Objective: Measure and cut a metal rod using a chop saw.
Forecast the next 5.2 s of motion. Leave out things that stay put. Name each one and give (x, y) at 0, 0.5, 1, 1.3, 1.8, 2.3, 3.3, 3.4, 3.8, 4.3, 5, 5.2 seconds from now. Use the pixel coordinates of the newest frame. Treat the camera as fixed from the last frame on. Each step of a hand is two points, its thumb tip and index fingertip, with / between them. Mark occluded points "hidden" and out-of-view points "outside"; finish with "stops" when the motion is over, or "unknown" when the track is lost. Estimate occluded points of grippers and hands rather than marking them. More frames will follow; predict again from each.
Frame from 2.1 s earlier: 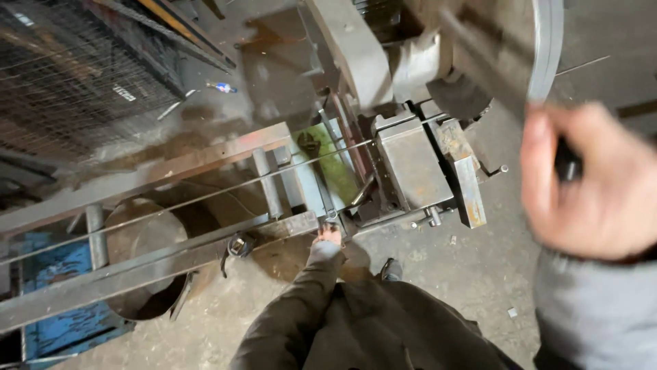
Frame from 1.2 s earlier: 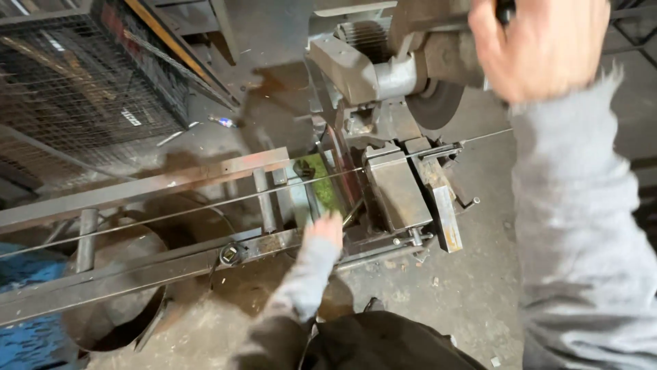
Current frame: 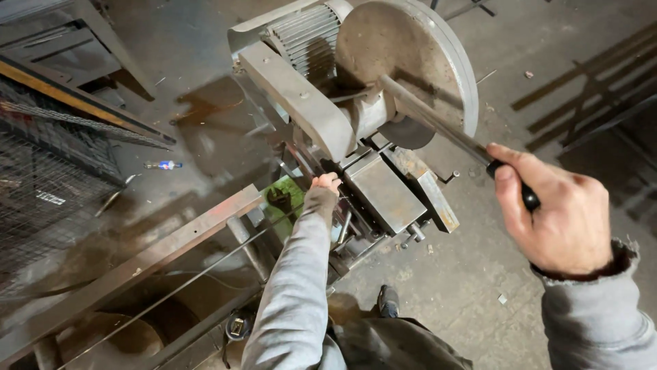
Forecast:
chop saw head with lever handle: (375, 90) (371, 109) (364, 121) (363, 124) (363, 129) (363, 129) (360, 132) stops
long thin metal rod: (262, 233) (273, 227) (281, 222) (276, 225) (278, 225) (277, 224) (279, 223) (278, 222) (279, 222) (277, 224) (224, 261) (224, 262)
left hand: (336, 182)/(337, 178) (333, 189)/(335, 187) (317, 183)/(322, 189) (305, 181)/(304, 190) (305, 179)/(307, 185) (323, 185)/(320, 188) (324, 193)/(323, 186) (323, 192)/(322, 186) (330, 190)/(328, 185) (325, 192)/(325, 189) (316, 185)/(317, 184) (318, 185)/(317, 185)
right hand: (502, 166)/(494, 149) (490, 226)/(504, 226) (457, 258)/(481, 268) (454, 261)/(477, 271) (452, 266)/(472, 275) (451, 266)/(472, 277) (448, 267)/(467, 276) (449, 267)/(467, 276) (448, 268)/(466, 275) (447, 268)/(466, 276) (445, 272)/(462, 282) (444, 273)/(460, 281)

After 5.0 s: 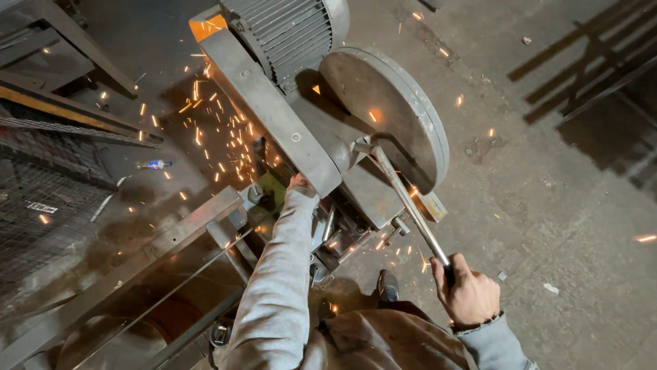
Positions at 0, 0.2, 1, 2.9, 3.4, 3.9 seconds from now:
chop saw head with lever handle: (349, 121) (345, 121) (296, 84) (174, 216) stops
long thin metal rod: (216, 259) (215, 260) (151, 310) (214, 296) (156, 354) (156, 354)
left hand: (307, 175)/(308, 174) (309, 175)/(308, 175) (255, 230)/(251, 222) (276, 242)/(280, 233) (225, 341)/(218, 339) outside
right hand: (433, 261)/(451, 270) (432, 262)/(448, 269) (354, 46)/(366, 17) unknown

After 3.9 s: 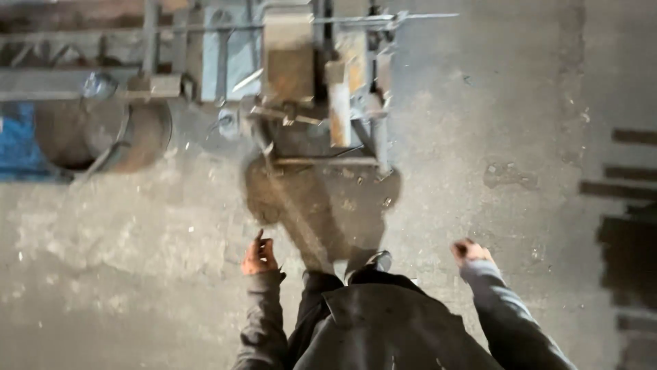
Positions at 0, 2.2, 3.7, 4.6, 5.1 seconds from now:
long thin metal rod: (226, 28) (226, 28) (226, 28) (404, 59) (390, 75)
short cut metal rod lengths: hidden (431, 175) (393, 103) (441, 104) (417, 98)
left hand: (269, 241)/(263, 231) (381, 239)/(376, 232) (361, 215)/(358, 205) (418, 128)/(424, 109) (407, 104)/(408, 97)
right hand: (452, 248)/(455, 246) (402, 197)/(396, 194) (418, 106)/(418, 99) (448, 97)/(450, 91) (448, 98)/(445, 96)

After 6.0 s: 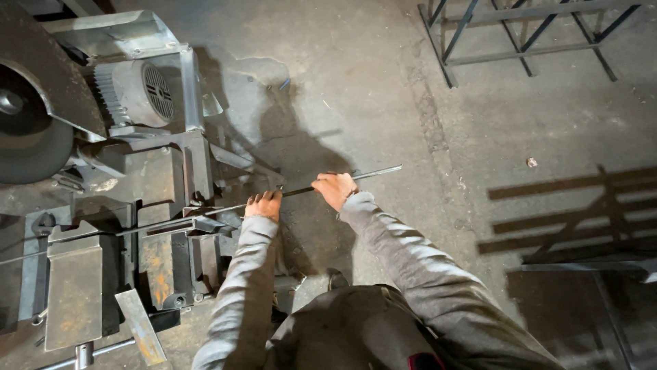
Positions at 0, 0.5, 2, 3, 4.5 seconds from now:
chop saw head with lever handle: (23, 100) (23, 100) (23, 100) outside (64, 208)
long thin metal rod: (195, 217) (186, 224) (185, 231) (154, 238) (161, 237)
short cut metal rod lengths: (289, 193) (285, 198) (315, 196) (305, 190) (305, 193)
left hand: (274, 203)/(277, 194) (275, 204)/(278, 197) (294, 212)/(288, 194) outside outside
right hand: (321, 189)/(317, 188) (319, 191)/(318, 191) (325, 197)/(326, 190) (299, 197)/(304, 192) (298, 199)/(304, 194)

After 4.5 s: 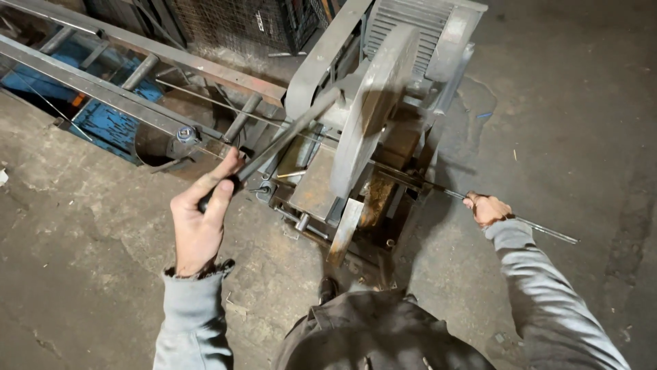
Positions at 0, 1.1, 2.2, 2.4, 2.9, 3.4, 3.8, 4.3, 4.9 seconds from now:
chop saw head with lever handle: (359, 103) (346, 131) (343, 137) (343, 137) (340, 135) (342, 137) stops
long thin metal rod: (364, 160) (362, 178) stops
left hand: (228, 180)/(230, 153) (223, 233)/(232, 216) (224, 243)/(233, 227) (226, 241)/(235, 228) (224, 242)/(233, 250) (225, 241)/(234, 226) (226, 243)/(235, 229) (248, 237)/(240, 255) (250, 235)/(237, 255)

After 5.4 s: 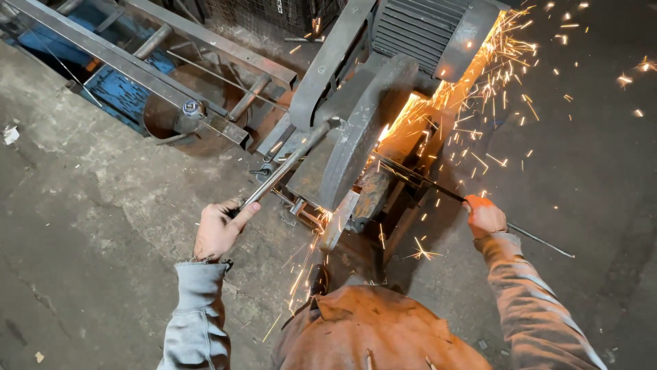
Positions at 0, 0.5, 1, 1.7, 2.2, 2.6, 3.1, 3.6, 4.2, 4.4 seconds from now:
chop saw head with lever handle: (355, 123) (355, 126) (355, 127) (352, 110) (375, 75) (393, 48) (413, 18) stops
long thin metal rod: (370, 154) (370, 154) (371, 156) (267, 90) (267, 90) (267, 90) (247, 83) (262, 89) (284, 102) (290, 102)
short cut metal rod lengths: (472, 205) (473, 206) (473, 207) (481, 214) (499, 196) (476, 227) (498, 256) (512, 290) (518, 305) (518, 296)
left hand: (256, 206)/(238, 224) (258, 208)/(242, 226) (257, 211)/(247, 222) (247, 191)/(234, 204) unknown
right hand: (465, 204)/(467, 202) (464, 205)/(467, 204) (464, 207)/(466, 204) (474, 216)/(481, 216) (490, 196)/(497, 198) (472, 229)/(477, 228) (488, 253)/(494, 253) (506, 288)/(512, 290) (511, 299)/(518, 301) (511, 295)/(517, 297)

